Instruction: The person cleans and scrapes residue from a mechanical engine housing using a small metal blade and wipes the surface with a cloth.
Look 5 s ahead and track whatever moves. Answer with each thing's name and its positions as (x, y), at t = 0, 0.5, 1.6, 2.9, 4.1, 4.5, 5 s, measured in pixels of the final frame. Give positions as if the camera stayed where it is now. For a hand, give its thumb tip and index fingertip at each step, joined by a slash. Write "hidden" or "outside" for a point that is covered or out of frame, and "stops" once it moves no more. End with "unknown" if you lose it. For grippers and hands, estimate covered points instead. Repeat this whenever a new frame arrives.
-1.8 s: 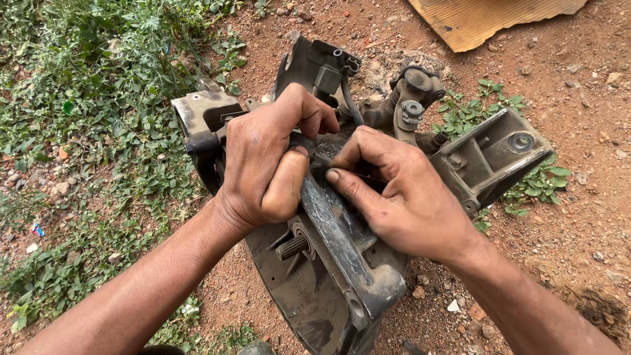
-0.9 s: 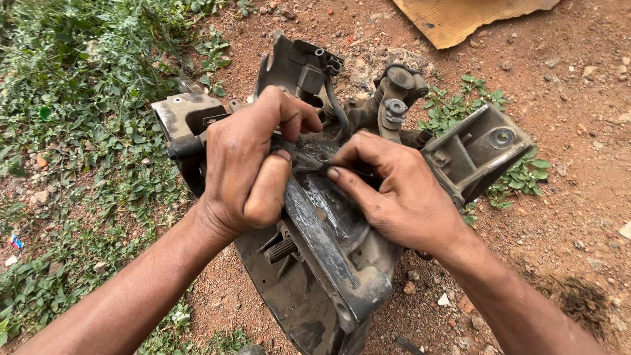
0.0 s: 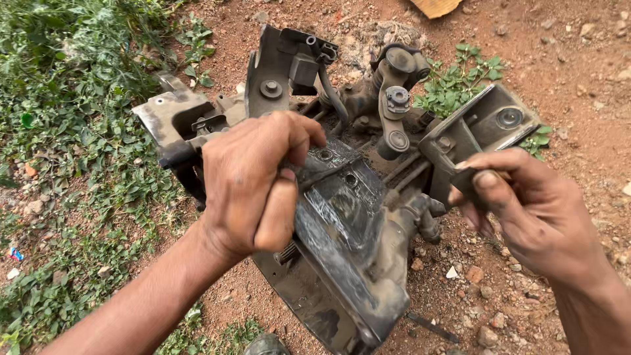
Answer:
small flat metal scraper blade: (469, 183) (475, 241) (429, 252) (456, 274) (425, 263) (422, 270) (429, 270)
left hand: (284, 179)/(284, 163) (335, 266)/(341, 226) (429, 244)/(439, 218) (448, 260)/(450, 259) (430, 255)/(425, 250) (427, 261)/(433, 259) (408, 274)/(405, 274)
right hand: (479, 188)/(462, 177) (473, 252)/(460, 242) (412, 271)/(403, 257) (413, 281)/(413, 282) (409, 286)/(404, 275) (406, 302)/(399, 299) (407, 307)/(406, 311)

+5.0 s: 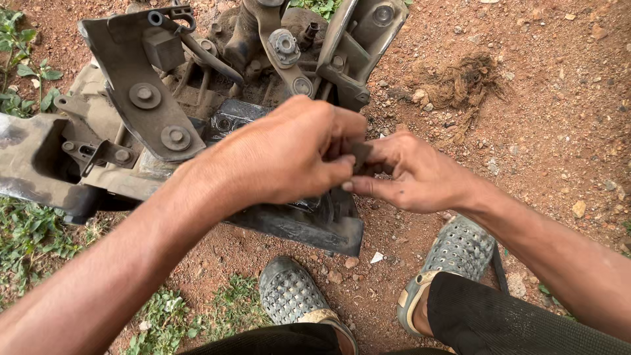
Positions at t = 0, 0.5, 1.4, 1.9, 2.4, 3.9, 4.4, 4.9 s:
small flat metal scraper blade: (359, 156) (350, 159) (359, 141) hidden hidden (339, 147) (358, 155) (354, 152)
left hand: (339, 171)/(337, 172) (356, 173)/(352, 167) (355, 153)/(354, 143) (326, 172)/(334, 166) (388, 168)/(392, 153) (295, 131)/(300, 123) (295, 133)/(299, 123) (348, 164)/(344, 149)
right hand: (357, 198)/(358, 200) (351, 202)/(349, 204) (352, 174)/(348, 155) unknown

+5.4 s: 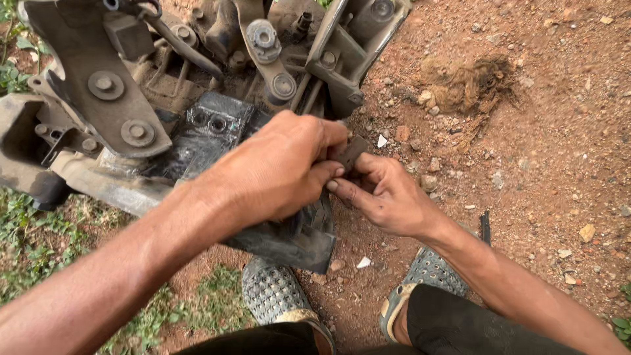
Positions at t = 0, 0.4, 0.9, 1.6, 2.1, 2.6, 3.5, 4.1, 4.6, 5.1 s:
small flat metal scraper blade: (350, 155) (351, 167) (354, 168) (352, 153) (366, 157) (360, 153) (359, 175) (355, 175) (357, 185) (359, 181)
left hand: (336, 178)/(339, 173) (337, 173)/(341, 164) (341, 170)/(347, 165) (347, 174)/(346, 166) (336, 175)/(367, 174) (340, 174)/(360, 174) (330, 182)/(351, 178) (330, 190)/(345, 196) (320, 191)/(345, 195) (316, 202)/(337, 204)
right hand: (338, 197)/(333, 195) (334, 194)/(329, 191) (333, 194)/(327, 185) (329, 190)/(327, 184) (345, 194)/(343, 186) (341, 195)/(339, 192) (346, 200)/(340, 188) (349, 207)/(335, 187) (348, 212)/(338, 196) (346, 214)/(338, 196)

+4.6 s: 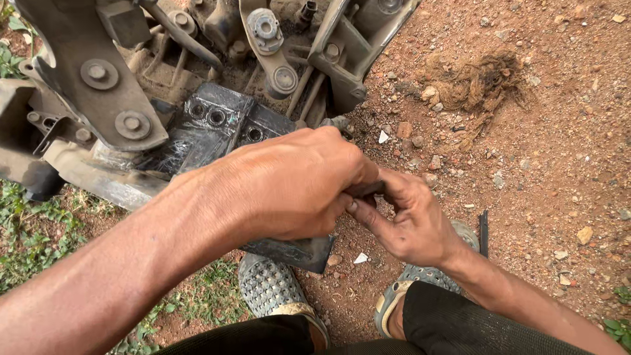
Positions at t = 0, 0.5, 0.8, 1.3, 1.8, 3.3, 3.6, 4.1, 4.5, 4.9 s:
small flat metal scraper blade: (364, 188) (367, 184) (368, 182) (371, 178) hidden (361, 259) (366, 261) (351, 250) (352, 237) (336, 222)
left hand: (326, 195)/(352, 198) (322, 206)/(342, 208) (322, 204)/(342, 206) (336, 187)/(354, 187) (332, 208)/(330, 200) (261, 126)/(257, 106) (258, 125)/(254, 108) stops
right hand: (353, 215)/(343, 198) (351, 217)/(344, 198) (354, 215)/(344, 196) (370, 193)/(352, 180) (359, 205)/(342, 188) (367, 272)/(323, 254) (374, 273)/(329, 257) (354, 268)/(320, 250) (372, 250)/(344, 239) (357, 232)/(341, 232)

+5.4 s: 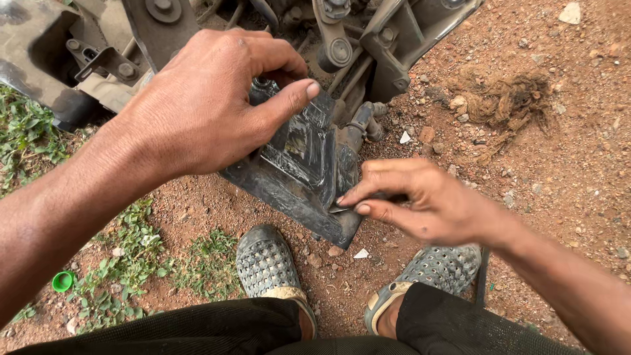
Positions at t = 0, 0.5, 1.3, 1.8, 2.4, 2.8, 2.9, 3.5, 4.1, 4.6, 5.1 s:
small flat metal scraper blade: (351, 204) (352, 206) (359, 196) (373, 190) (370, 193) (389, 230) (390, 245) (404, 186) (404, 191) (400, 221) (404, 176)
left hand: (305, 88)/(296, 76) (306, 86)/(295, 78) (303, 83)/(291, 74) (302, 86)/(291, 75) (301, 80)/(291, 77) (296, 82)/(289, 73) (303, 86)/(296, 76) (329, 101)/(325, 94) (325, 111)/(321, 103) (322, 108)/(319, 99) (321, 105)/(316, 98)
right hand: (353, 217)/(333, 212) (364, 222)/(348, 215) (363, 205)/(347, 198) (369, 196)/(368, 187) (370, 199)/(367, 207) (422, 268)/(381, 229) (409, 279)/(363, 242) (396, 208)/(394, 203) (384, 220)/(382, 223) (385, 226)/(382, 233) (386, 203)/(378, 190)

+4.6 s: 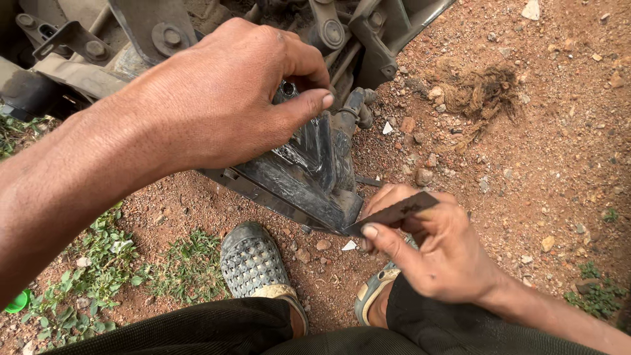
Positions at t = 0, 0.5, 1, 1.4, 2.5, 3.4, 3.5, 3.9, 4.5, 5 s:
small flat metal scraper blade: (390, 214) (394, 169) (379, 163) (369, 152) (387, 186) (387, 201) (379, 200) (387, 174) (373, 183) (372, 186)
left hand: (312, 97)/(307, 89) (311, 94)/(305, 88) (311, 92)/(303, 94) (311, 92)/(303, 91) (305, 91)/(297, 91) (314, 87)/(304, 86) (316, 87)/(310, 84) (314, 89)/(308, 89) (307, 83)/(304, 80) (309, 78)/(306, 77)
right hand: (376, 220)/(373, 228) (376, 197)/(367, 184) (366, 191)/(360, 188) (368, 194)/(375, 208) (361, 204)/(358, 208) (409, 197)/(349, 195) (411, 192)/(348, 193) (382, 177)/(347, 171) (357, 197)/(337, 181) (393, 186)/(345, 187)

